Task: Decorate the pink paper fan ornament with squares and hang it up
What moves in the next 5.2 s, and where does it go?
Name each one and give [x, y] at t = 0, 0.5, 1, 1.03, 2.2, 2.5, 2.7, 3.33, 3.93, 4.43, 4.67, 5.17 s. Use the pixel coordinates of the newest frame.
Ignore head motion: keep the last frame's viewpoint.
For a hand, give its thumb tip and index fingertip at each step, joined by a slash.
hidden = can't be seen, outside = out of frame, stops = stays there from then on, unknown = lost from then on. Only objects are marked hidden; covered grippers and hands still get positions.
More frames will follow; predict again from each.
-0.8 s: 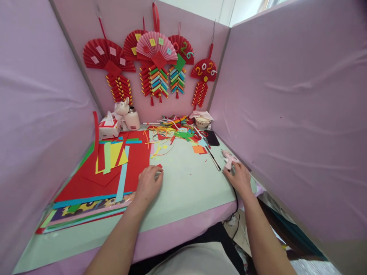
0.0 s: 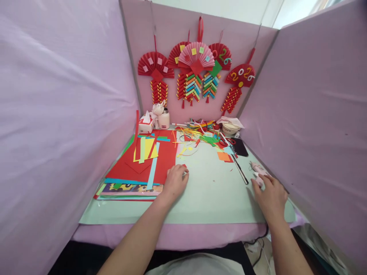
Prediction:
red triangular paper scrap: [188, 138] [188, 138] [188, 138] [188, 138] [188, 138] [188, 138] [188, 137] [194, 110] [210, 126] [230, 156] [234, 170] [252, 220]
left hand: [186, 174]/[188, 173] [206, 181]/[207, 181] [203, 182]/[207, 180] [203, 182]/[207, 180] [209, 187]/[207, 181] [208, 188]/[207, 182] [208, 187]/[207, 182] [209, 187]/[207, 181] [208, 185]/[207, 181] [206, 184]/[208, 182] [206, 183]/[209, 182] [203, 183]/[196, 167]
right hand: [254, 180]/[259, 175] [210, 157]/[209, 153] [203, 155]/[201, 154] [203, 155]/[201, 154] [198, 140]/[196, 139] [194, 139]/[193, 137] [194, 138]/[193, 140] [196, 116]/[196, 117] [205, 135]/[207, 138] [225, 163]/[225, 166] [231, 176]/[231, 182] unknown

